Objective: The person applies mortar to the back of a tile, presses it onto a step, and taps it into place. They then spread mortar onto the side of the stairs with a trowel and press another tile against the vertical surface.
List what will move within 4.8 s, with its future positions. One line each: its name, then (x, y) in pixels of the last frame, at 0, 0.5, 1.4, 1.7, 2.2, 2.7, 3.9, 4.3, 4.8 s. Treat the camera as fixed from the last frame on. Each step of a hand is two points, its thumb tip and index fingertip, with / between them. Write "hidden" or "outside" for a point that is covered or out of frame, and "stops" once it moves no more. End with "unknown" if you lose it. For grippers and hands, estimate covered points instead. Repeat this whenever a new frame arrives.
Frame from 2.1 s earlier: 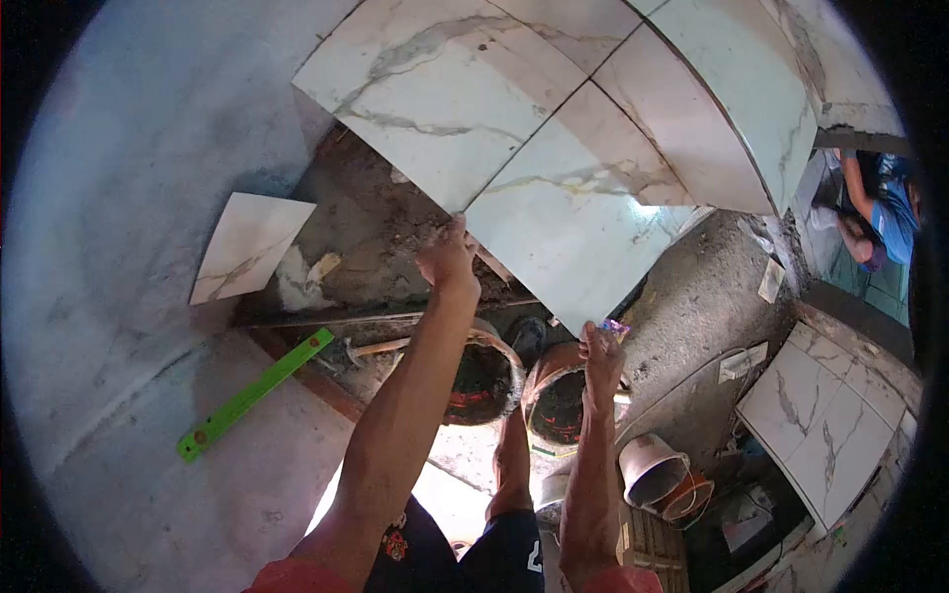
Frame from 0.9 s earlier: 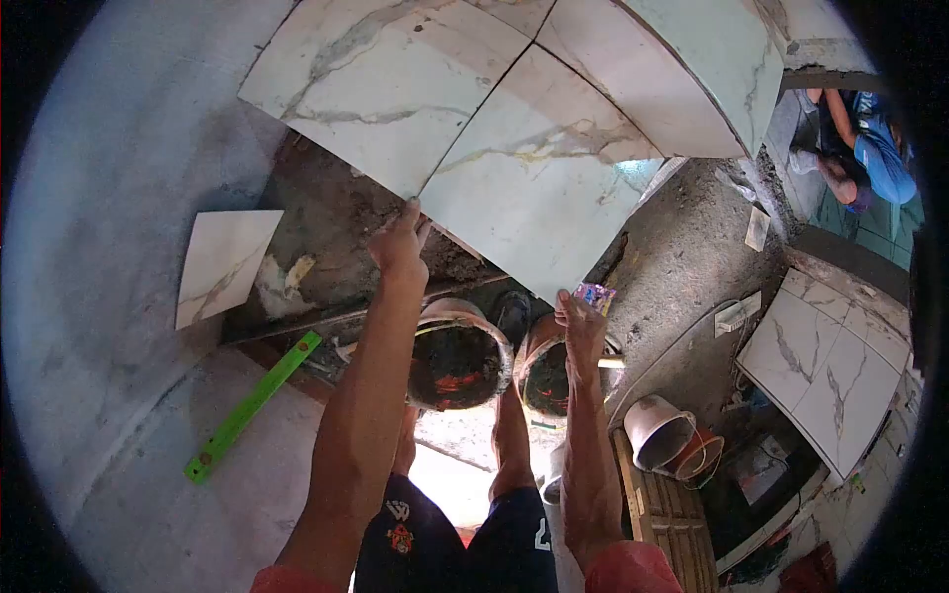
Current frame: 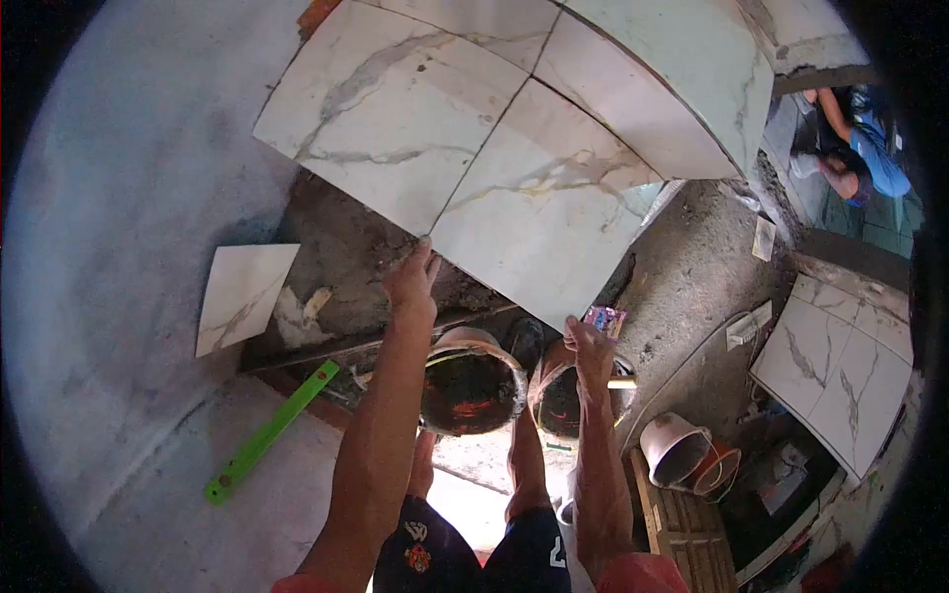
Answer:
large white marble-look tile: (544, 200) (539, 202) (542, 205) (543, 205) (542, 197) (543, 187) (558, 187) (565, 192) (556, 203)
left hand: (425, 241)/(424, 244) (418, 234)/(419, 240) (434, 234)/(416, 236) (433, 235)/(407, 233) (443, 240)/(436, 245) (437, 241)/(436, 246) (439, 241)/(436, 244) (439, 242)/(432, 242) (435, 232)/(430, 236)
right hand: (573, 319)/(569, 328) (577, 320)/(570, 329) (577, 320)/(571, 330) (577, 322)/(570, 334) (565, 250)/(570, 278) (530, 183)/(548, 209) (515, 148)/(530, 167) (515, 164)/(534, 187) (538, 168)/(552, 186)

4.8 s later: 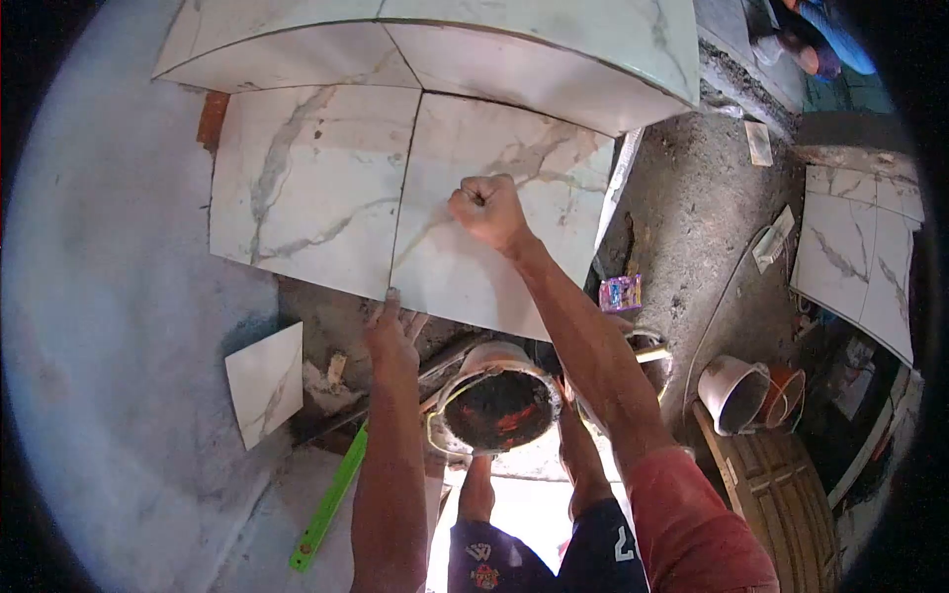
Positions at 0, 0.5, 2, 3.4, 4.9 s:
left hand: (394, 289)/(395, 290) (392, 289)/(397, 292) (385, 297)/(393, 297) (443, 204)/(434, 154) (449, 206)/(435, 155)
right hand: (456, 193)/(478, 207) (443, 233)/(466, 244) (431, 299)/(459, 310) (444, 180)/(468, 188) (597, 253)/(600, 237)

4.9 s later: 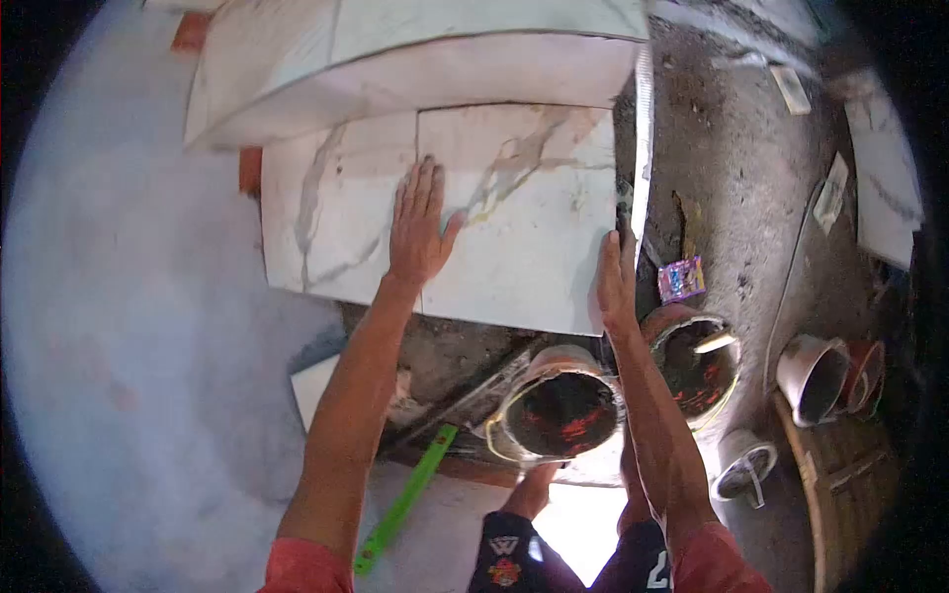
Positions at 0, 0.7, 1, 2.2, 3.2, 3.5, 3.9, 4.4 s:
large white marble-look tile: (516, 215) (498, 228) (497, 227) (497, 227) (483, 224) (474, 225) (486, 227) (465, 235)
left hand: (461, 213)/(436, 168) (424, 317)/(425, 289) (425, 318)/(426, 289) (425, 312)/(426, 286) (425, 320)/(423, 289) (423, 320)/(422, 289) (426, 320)/(425, 290) (414, 292)/(395, 256)
right hand: (617, 234)/(626, 218) (587, 339)/(613, 307) (596, 337)/(608, 310) (593, 337)/(603, 322) (446, 191)/(467, 143) (410, 192)/(428, 140) (400, 205)/(417, 154) (501, 259)/(518, 211)

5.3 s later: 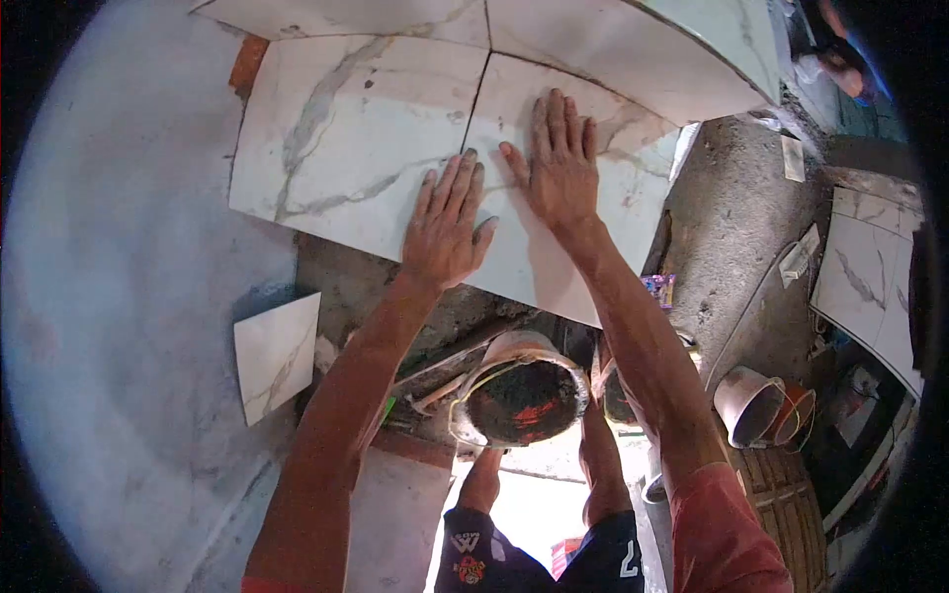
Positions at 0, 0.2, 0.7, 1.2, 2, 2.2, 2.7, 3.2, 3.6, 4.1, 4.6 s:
large white marble-look tile: (571, 181) (574, 185) (589, 192) (562, 189) (554, 192) (590, 197) (580, 183) (569, 191) (565, 204) stops
left hand: (492, 221)/(478, 168) (491, 216)/(474, 164) (494, 213)/(480, 161) (519, 113)/(493, 70) (516, 112)/(483, 69) (515, 114)/(484, 69) unknown
right hand: (508, 147)/(546, 104) (507, 145)/(546, 103) (508, 139)/(548, 96) (660, 329)/(668, 307) (678, 297)/(649, 262) (660, 277)/(635, 250) (676, 217)/(653, 195) (662, 204)/(663, 169) (544, 162)/(574, 117) (657, 199)/(658, 213) (658, 206)/(653, 213)

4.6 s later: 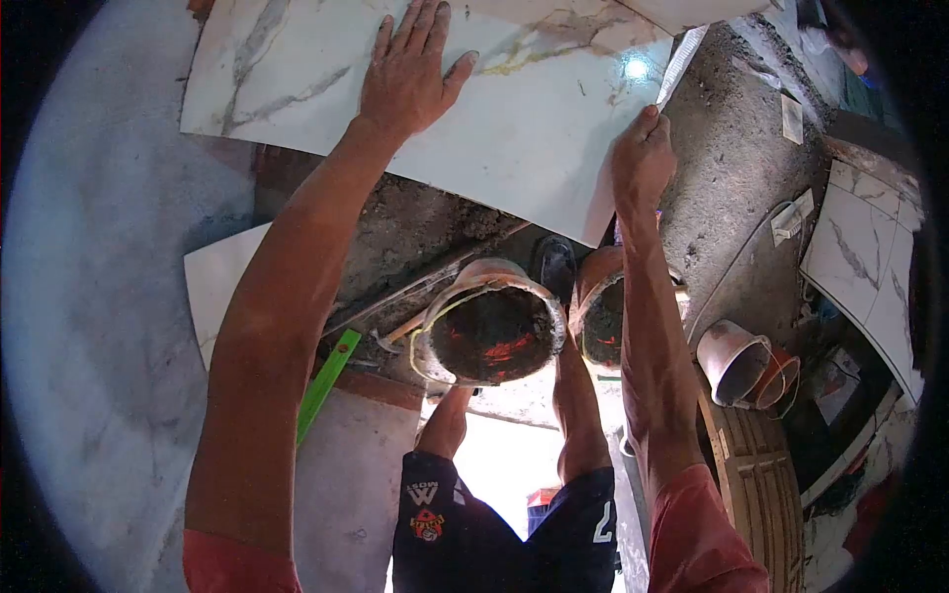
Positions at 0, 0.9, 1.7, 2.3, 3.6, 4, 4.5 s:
large white marble-look tile: (540, 101) (540, 91) (539, 98) (544, 95) (529, 85) (524, 87) (535, 80)
right hand: (650, 109)/(645, 121) (654, 110)/(645, 121) (651, 110)/(643, 120) (653, 110)/(644, 123) (652, 168)/(635, 157) (537, 35)/outside (466, 64)/(498, 75)

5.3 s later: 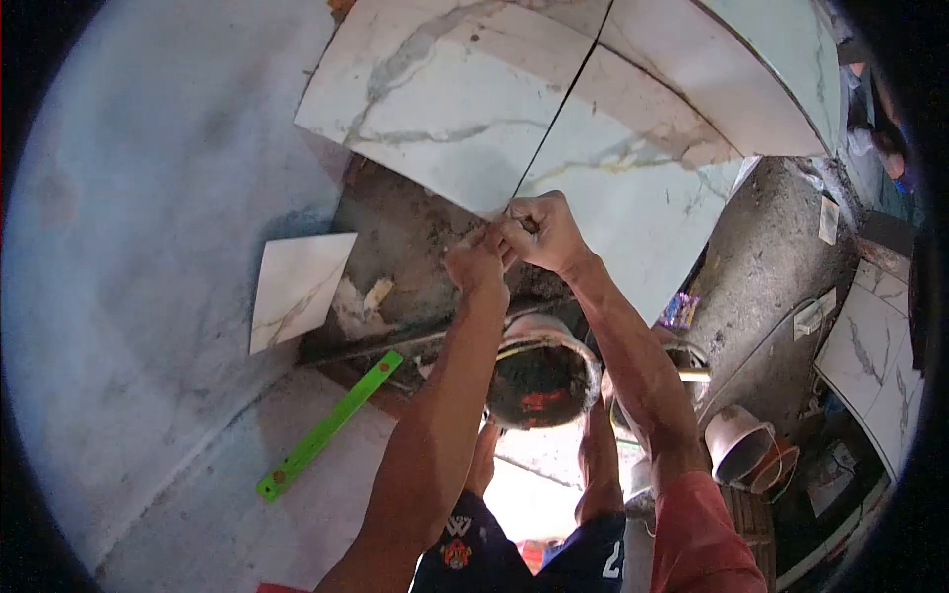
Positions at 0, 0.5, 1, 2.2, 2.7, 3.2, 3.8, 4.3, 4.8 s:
wooden-handled mortar trowel: (690, 375) (690, 375) (690, 375) (690, 375) (690, 375) (690, 375) (667, 394) (654, 434) (685, 455)
left hand: (500, 221)/(498, 224) (505, 218)/(497, 223) (506, 223)/(506, 218) (559, 158)/(555, 113) (558, 155)/(545, 113) (560, 152)/(539, 108) (564, 195)/(514, 156) (504, 483)/(487, 466) (606, 438)/(601, 436)
right hand: (508, 222)/(527, 234) (629, 288)/(641, 316) (518, 314)/(523, 306) (732, 246)/(719, 219) (727, 322)/(725, 291) (704, 363)/(724, 356) (665, 412)/(671, 404) (648, 456)/(654, 447) (663, 493)/(659, 490)

